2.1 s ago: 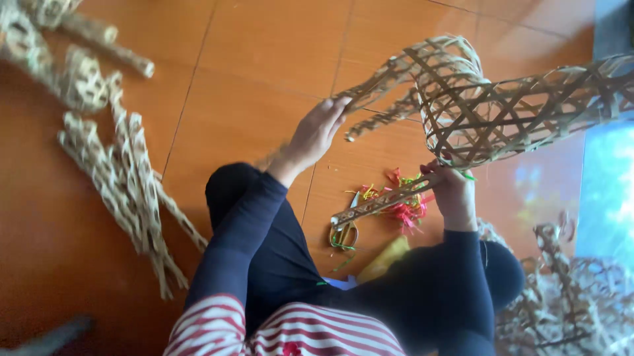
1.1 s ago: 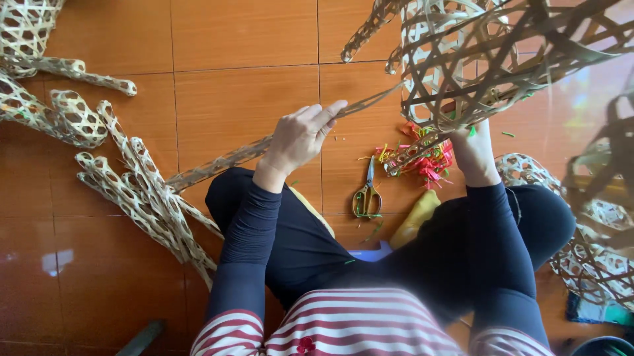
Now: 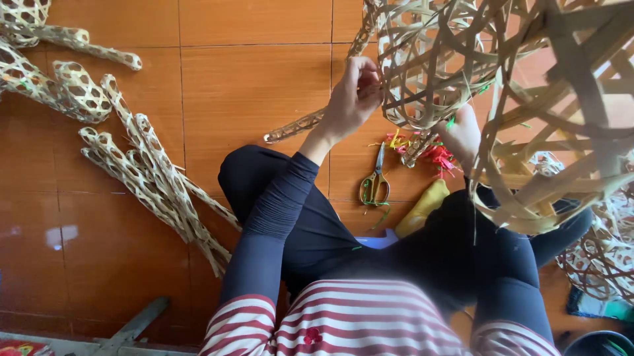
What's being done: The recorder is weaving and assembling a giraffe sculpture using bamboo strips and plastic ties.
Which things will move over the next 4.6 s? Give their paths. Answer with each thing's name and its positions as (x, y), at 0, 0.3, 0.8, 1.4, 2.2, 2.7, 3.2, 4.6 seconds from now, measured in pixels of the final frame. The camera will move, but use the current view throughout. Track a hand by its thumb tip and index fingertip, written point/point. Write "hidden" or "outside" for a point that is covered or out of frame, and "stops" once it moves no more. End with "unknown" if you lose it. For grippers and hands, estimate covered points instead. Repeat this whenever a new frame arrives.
woven bamboo giraffe frame: (441, 59) (440, 61) (450, 57) (453, 61) (460, 49) (426, 62) (425, 75) (438, 47)
woven bamboo leg tube: (312, 121) (304, 129) (307, 133) (320, 119) (328, 129) (310, 128) hidden (299, 142)
left hand: (385, 91)/(374, 73) (378, 99)/(363, 91) (383, 92)/(373, 106) (393, 96)/(387, 102) (400, 103)/(396, 104) (383, 86)/(382, 87) unknown
right hand: (433, 116)/(428, 102) (428, 120)/(429, 99) (431, 115)/(436, 89) (463, 124)/(500, 62) (484, 108)/(488, 72) (474, 75)/(525, 22) (471, 64)/(476, 64) (489, 39)/(499, 14)

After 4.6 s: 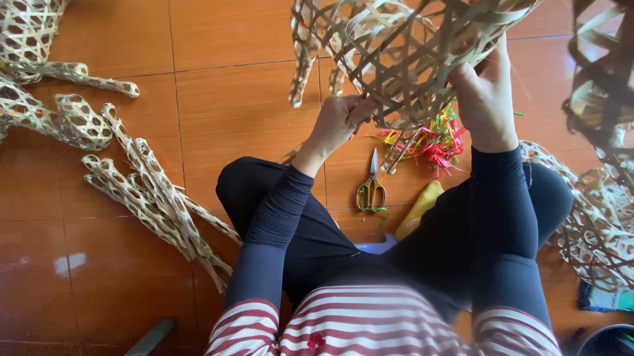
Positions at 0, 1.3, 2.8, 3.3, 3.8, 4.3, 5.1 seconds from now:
woven bamboo giraffe frame: (416, 59) (407, 90) (400, 77) (403, 79) (401, 62) stops
woven bamboo leg tube: (293, 155) hidden hidden (323, 152) (322, 146) (323, 136) (323, 140)
left hand: (371, 101)/(365, 122) (347, 72)/(362, 83) (349, 88)/(354, 103) (348, 81)/(356, 95) (344, 81)/(361, 92) (343, 82)/(358, 91) (338, 86)/(357, 93)
right hand: (460, 50)/(468, 27) (483, 182)/(506, 152) (508, 93)/(490, 12) (481, 96)/(499, 36) (525, 38)/outside outside (539, 42)/(544, 40)

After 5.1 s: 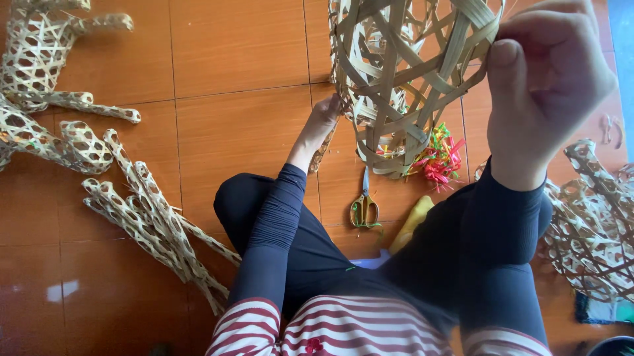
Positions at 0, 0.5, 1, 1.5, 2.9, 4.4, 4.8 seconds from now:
woven bamboo giraffe frame: (391, 74) (396, 75) (388, 75) (346, 47) (310, 50) (317, 53) (317, 68)
woven bamboo leg tube: (323, 148) (323, 149) (323, 151) (302, 126) (233, 151) (235, 150) (285, 143)
gold-handled scissors: (365, 201) (365, 201) (365, 201) (368, 194) (453, 147) (399, 159) (404, 178)
left hand: (336, 97)/(354, 104) (338, 96)/(354, 109) (337, 95)/(354, 103) (300, 72)/(311, 86) (274, 85)/(273, 98) (273, 80)/(278, 94) (280, 86)/(296, 94)
right hand: (502, 42)/(508, 43) (512, 46)/(506, 53) (514, 26)/(515, 26) (360, 207)/(366, 210) (430, 164)/(427, 126) (393, 148)/(400, 144) (400, 141)/(406, 136)

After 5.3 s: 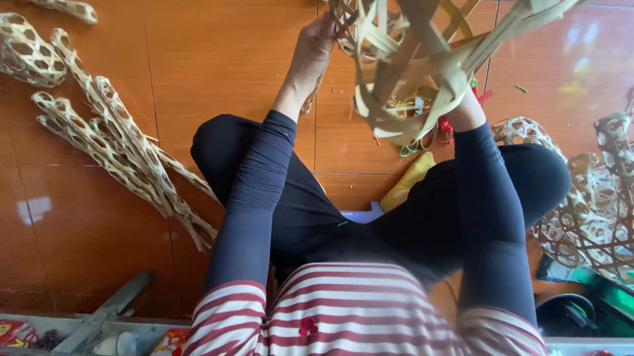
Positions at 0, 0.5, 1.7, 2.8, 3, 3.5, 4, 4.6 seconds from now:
woven bamboo giraffe frame: (391, 44) (397, 21) outside outside outside outside outside outside
woven bamboo leg tube: (312, 96) (310, 102) (320, 94) (348, 111) (351, 117) (357, 105) (341, 108) (339, 104)
left hand: (331, 20)/(353, 23) (326, 11)/(339, 41) (325, 22)/(330, 33) (349, 38)/(364, 29) (355, 38)/(364, 32) (340, 50)/(346, 35) (333, 57)/(339, 42) (333, 56)/(341, 41)
right hand: (435, 85)/(434, 68) (438, 87)/(441, 82) (384, 60)/outside (411, 24)/outside (404, 29)/outside (386, 111)/(392, 106) (389, 96)/(391, 98) (385, 103)/(383, 98)

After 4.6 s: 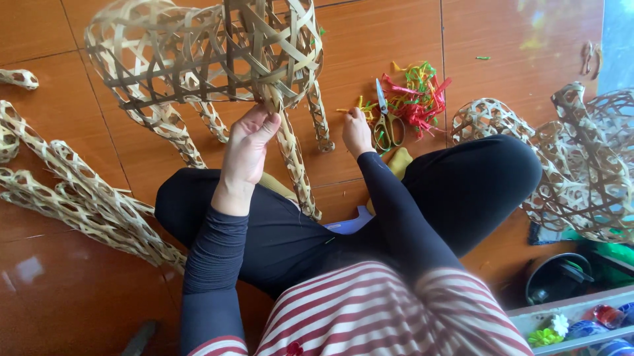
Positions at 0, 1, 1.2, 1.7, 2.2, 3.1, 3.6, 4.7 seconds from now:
woven bamboo giraffe frame: (258, 54) (254, 38) (254, 35) (259, 31) (260, 34) (273, 37) (274, 44) (284, 38)
woven bamboo leg tube: (293, 160) (297, 163) (302, 157) (304, 150) (295, 158) (299, 171) (300, 172) (302, 175)
long yellow plastic tie: hidden hidden hidden (412, 85) (474, 51) (423, 60) (429, 146) (394, 149)
left hand: (277, 117)/(282, 100) (273, 114)/(277, 109) (271, 110)/(277, 104) (273, 103)/(281, 97) (276, 96)/(281, 95) (283, 106)/(289, 107) (287, 114)/(293, 112) (294, 115)/(299, 109)
right hand: (347, 122)/(344, 118) (365, 83)/(366, 79) (401, 64)/(408, 54) (400, 87)/(405, 79) outside (405, 64)/(400, 59) (338, 111)/(339, 107) (305, 118)/(307, 116)

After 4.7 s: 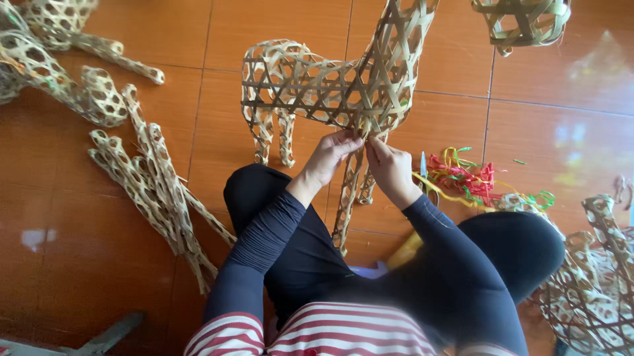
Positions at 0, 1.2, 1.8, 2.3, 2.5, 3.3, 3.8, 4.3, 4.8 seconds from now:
woven bamboo giraffe frame: (371, 84) (366, 89) (368, 92) (366, 90) (364, 91) (370, 97) (364, 105) stops
woven bamboo leg tube: (349, 193) (354, 195) (357, 198) (355, 200) (353, 201) (358, 204) (362, 211) stops
long yellow plastic tie: (436, 190) (447, 190) (452, 201) (457, 207) (458, 212) (455, 208) (452, 205) (447, 207) (462, 209)
left hand: (359, 142)/(363, 140) (357, 152)/(346, 156) (357, 154)/(357, 149) (356, 153)/(354, 151) (355, 158)/(352, 156) (343, 151)/(348, 147) (356, 157)/(352, 166) (359, 162)/(355, 162) (362, 165)/(360, 161)
right hand: (368, 146)/(370, 145) (368, 149)/(372, 149) (360, 164)/(357, 152) (365, 160)/(367, 157) (363, 162)/(365, 154) (375, 157)/(376, 147) (375, 159)/(374, 161) (362, 175)/(367, 166) (376, 170)/(378, 165)

